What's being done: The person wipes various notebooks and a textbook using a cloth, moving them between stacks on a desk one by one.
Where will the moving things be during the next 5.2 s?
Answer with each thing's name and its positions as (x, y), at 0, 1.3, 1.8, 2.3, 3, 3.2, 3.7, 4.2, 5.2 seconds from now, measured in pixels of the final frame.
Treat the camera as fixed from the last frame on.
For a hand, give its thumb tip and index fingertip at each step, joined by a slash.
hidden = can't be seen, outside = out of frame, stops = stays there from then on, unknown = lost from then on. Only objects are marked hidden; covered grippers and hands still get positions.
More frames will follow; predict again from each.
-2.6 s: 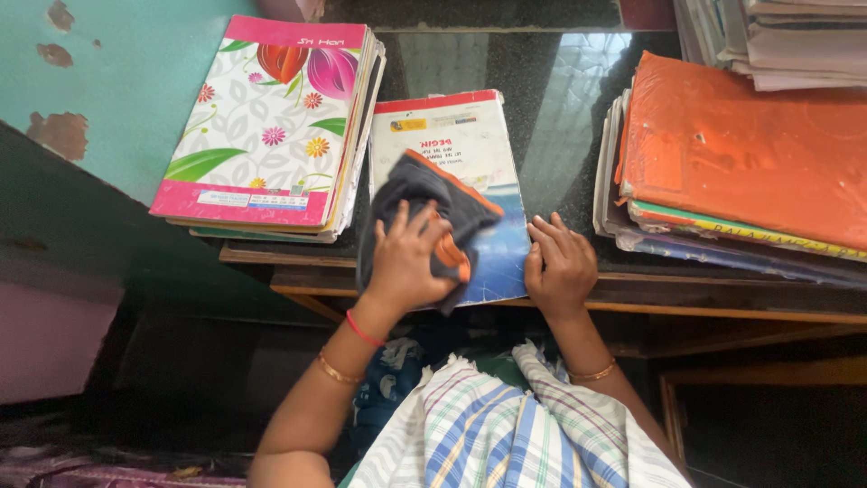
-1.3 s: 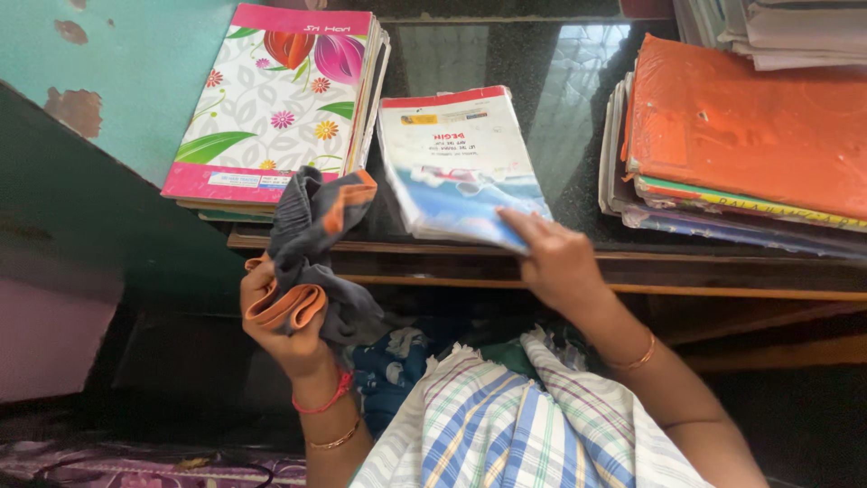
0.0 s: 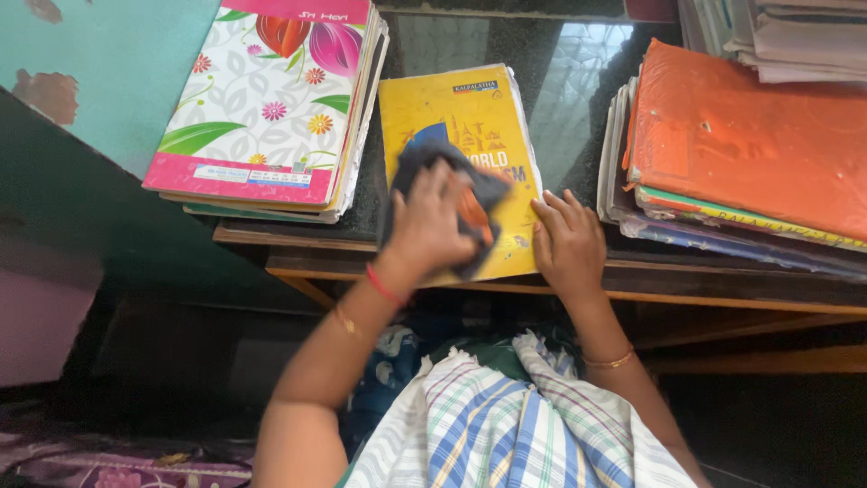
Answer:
dark grey cloth with orange trim: (447, 201) (504, 138) (496, 202) (502, 194) (525, 168) (472, 105) (512, 131) (515, 204) (450, 232)
yellow World Tourism Day notebook: (458, 174) (472, 155) (468, 134) (471, 120) (484, 117) (490, 123) (489, 127) (483, 138) (488, 163)
left hand: (480, 233)/(463, 177) (528, 192)/(534, 142) (507, 263)/(528, 208) (509, 254)/(527, 211) (546, 224)/(552, 175) (522, 139)/(502, 92) (550, 173)/(536, 123) (532, 271)/(533, 214) (461, 283)/(445, 241)
right hand: (539, 222)/(538, 200) (555, 223)/(549, 203) (563, 218)/(558, 213) (569, 220)/(563, 213) (575, 229)/(574, 226) (573, 229)/(574, 225) (573, 232)/(575, 228) (571, 235)/(575, 233) (559, 271)/(594, 251)

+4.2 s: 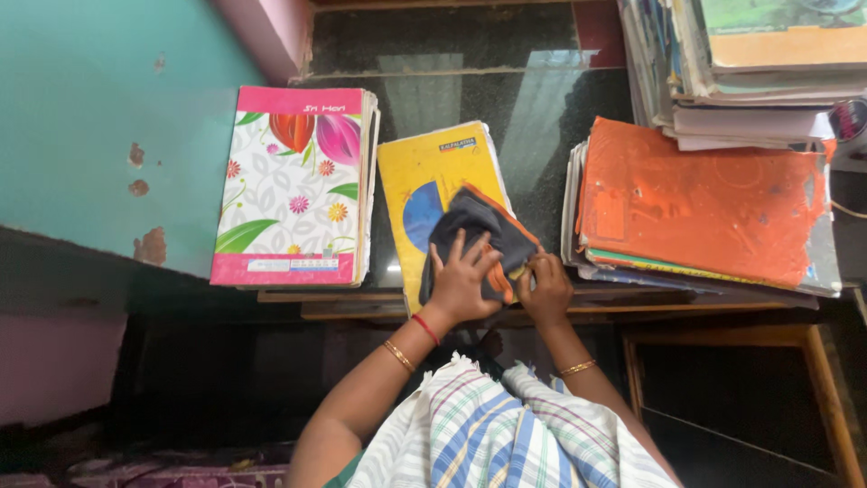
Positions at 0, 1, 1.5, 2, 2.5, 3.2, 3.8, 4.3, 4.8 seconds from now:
dark grey cloth with orange trim: (481, 247) (428, 282) (430, 288) (431, 258) (443, 235) (433, 248) (454, 241) (454, 243) (394, 244)
yellow World Tourism Day notebook: (447, 217) (455, 229) (466, 224) (359, 148) (285, 200) (292, 198) stops
notebook with torn orange cover: (704, 206) (704, 206) (704, 206) (704, 206) (704, 206) (704, 206) (694, 217) (658, 221) (478, 225)
left hand: (497, 301)/(495, 254) (439, 321)/(424, 293) (432, 318)/(418, 290) (452, 267)/(443, 248) (451, 266)/(447, 246) (452, 281)/(443, 257) (469, 268)/(459, 242) (460, 265)/(449, 239) (409, 274)/(378, 253)
right hand: (528, 266)/(531, 266) (519, 296)/(548, 277) (524, 263)/(532, 244) (437, 213)/(450, 193) (351, 264)/(363, 227) (633, 243)/(654, 207) (642, 271)/(645, 227) (608, 260)/(591, 224) (411, 213)/(397, 186)

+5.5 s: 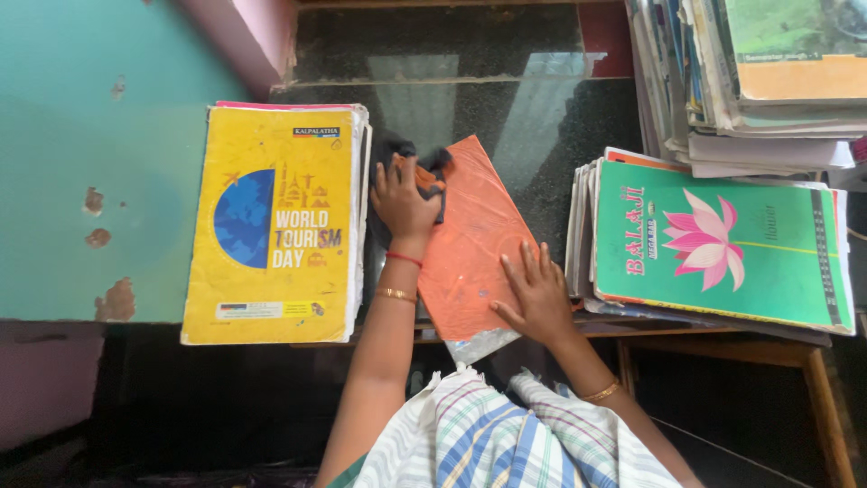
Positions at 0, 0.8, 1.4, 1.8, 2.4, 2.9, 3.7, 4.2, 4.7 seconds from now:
dark grey cloth with orange trim: (417, 174) (466, 182) (504, 251) (502, 265) (435, 321) (397, 349) (418, 220) (445, 200) (464, 159)
notebook with torn orange cover: (467, 247) (461, 245) (458, 239) (455, 237) (461, 245) (482, 159) (443, 223) (447, 231) (447, 230)
left hand: (439, 190)/(416, 159) (503, 217)/(494, 173) (514, 290)/(522, 244) (509, 325)/(525, 277) (428, 361)/(427, 335) (397, 370)/(367, 343) (431, 257)/(416, 225) (460, 218)/(444, 177) (492, 205)/(477, 165)
right hand: (497, 304)/(507, 258) (498, 341)/(511, 277) (499, 338)/(519, 302) (504, 333)/(518, 302) (486, 338)/(486, 298) (516, 244)/(519, 227) (490, 266)/(498, 242) (496, 279)/(507, 248) (495, 284)/(505, 252)

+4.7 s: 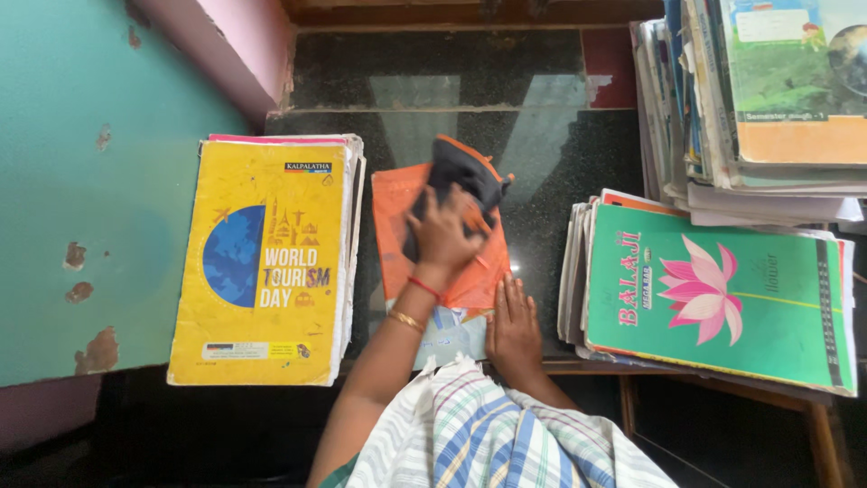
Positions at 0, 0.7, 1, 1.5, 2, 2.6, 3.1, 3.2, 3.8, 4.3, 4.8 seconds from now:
dark grey cloth with orange trim: (461, 190) (414, 296) (407, 314) (389, 319) (407, 318) (416, 332) (431, 299) (433, 292) (442, 284) (425, 300) (420, 310)
notebook with torn orange cover: (442, 264) (426, 272) (433, 267) (442, 282) (336, 254) (241, 274) stops
green and yellow Balaji lotus notebook: (715, 296) (715, 296) (715, 296) (715, 296) (715, 296) (715, 296) (715, 296) (702, 297) (708, 338) (661, 230) (440, 252)
left hand: (489, 237)/(473, 197) (430, 340)/(409, 309) (418, 354)/(392, 330) (390, 348)/(374, 322) (417, 339)/(395, 321) (430, 347)/(407, 325) (442, 327)/(422, 303) (445, 323)/(426, 299) (448, 319)/(431, 294) (422, 329)/(397, 306) (449, 351)/(429, 316)
right hand: (490, 316)/(501, 285) (479, 320)/(487, 295) (480, 308)/(495, 276) (492, 282)/(494, 247) (433, 239)/(455, 184) (353, 293)/(353, 244) (665, 368)/(698, 305) (680, 372)/(705, 314) (740, 394)/(715, 357) (686, 288)/(747, 270) (479, 260)/(502, 228)

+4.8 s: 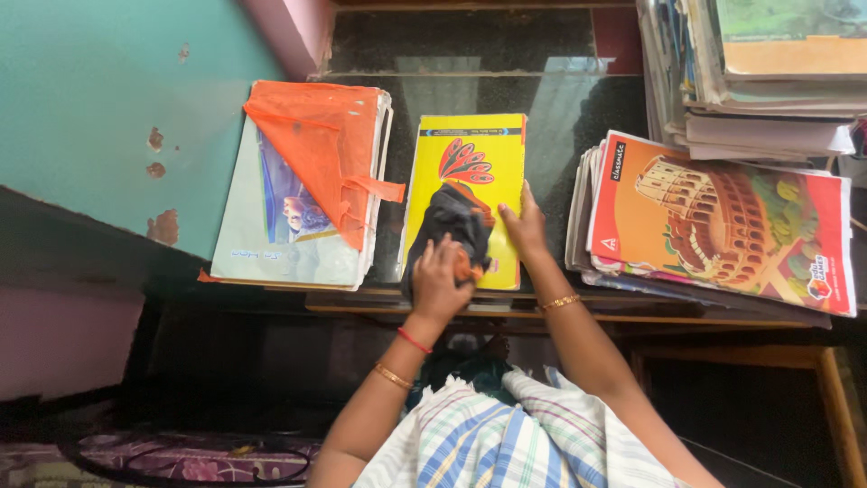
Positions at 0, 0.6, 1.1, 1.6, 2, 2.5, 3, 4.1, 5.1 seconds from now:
dark grey cloth with orange trim: (451, 237) (508, 179) (485, 129) (502, 206) (434, 220) (483, 233) (458, 249) (484, 204) (475, 245)
green and yellow Balaji lotus notebook: (466, 201) (476, 212) (481, 208) (475, 215) (484, 205) (470, 207) (471, 212) (467, 212) (461, 206)
left hand: (476, 276)/(459, 242) (511, 212)/(508, 177) (507, 160)/(492, 129) (516, 244)/(506, 211) (467, 250)/(441, 225) (509, 271)/(491, 241) (478, 280)/(455, 252) (499, 241)/(481, 209) (507, 283)/(485, 255)
right hand: (502, 208)/(522, 180) (525, 211)/(527, 205) (528, 213)/(535, 191) (525, 218)/(526, 206) (525, 213)/(534, 190) (522, 221)/(530, 192) (514, 213)/(525, 188) (512, 217)/(520, 194) (512, 215)/(515, 185)

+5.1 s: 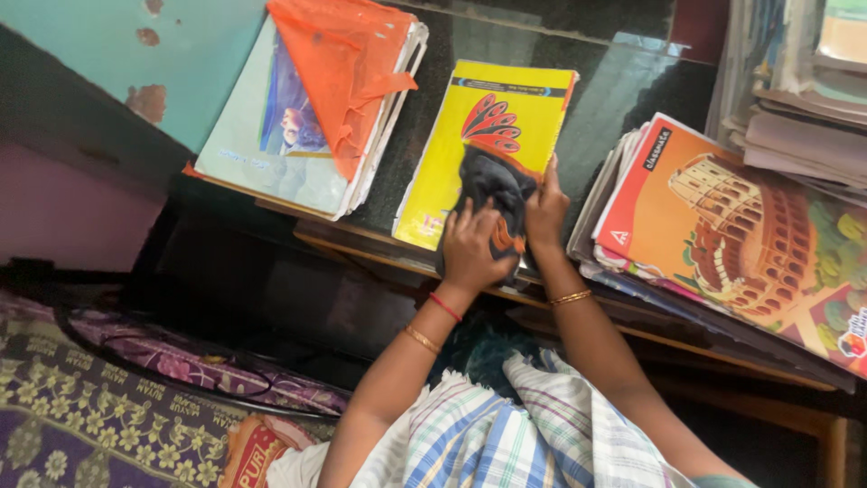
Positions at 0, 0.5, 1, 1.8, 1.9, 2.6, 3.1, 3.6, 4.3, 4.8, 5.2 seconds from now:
dark grey cloth with orange trim: (490, 201) (503, 116) (480, 127) (468, 188) (469, 197) (412, 222) (465, 170) (467, 118) (481, 137) (468, 214) (441, 235)
green and yellow Balaji lotus notebook: (488, 160) (483, 171) (479, 170) (512, 174) (512, 148) (502, 181) (499, 174) (500, 174) (493, 171) (494, 176) (493, 179)
left hand: (515, 252)/(498, 214) (532, 147)/(514, 108) (496, 163)/(478, 136) (488, 219)/(466, 206) (488, 222)/(471, 207) (435, 240)/(404, 224) (484, 208)/(464, 174) (515, 158)/(493, 124) (498, 185)/(484, 155) (483, 256)/(466, 229) (461, 252)/(430, 239)
right hand: (542, 184)/(554, 152) (534, 182)/(549, 158) (534, 177)/(546, 151) (500, 268)/(519, 234) (518, 233)/(525, 215) (453, 268)/(433, 233) (540, 236)/(537, 207) (539, 232)/(531, 210) (536, 228)/(528, 211) (526, 225)/(528, 210) (503, 238)/(522, 208)

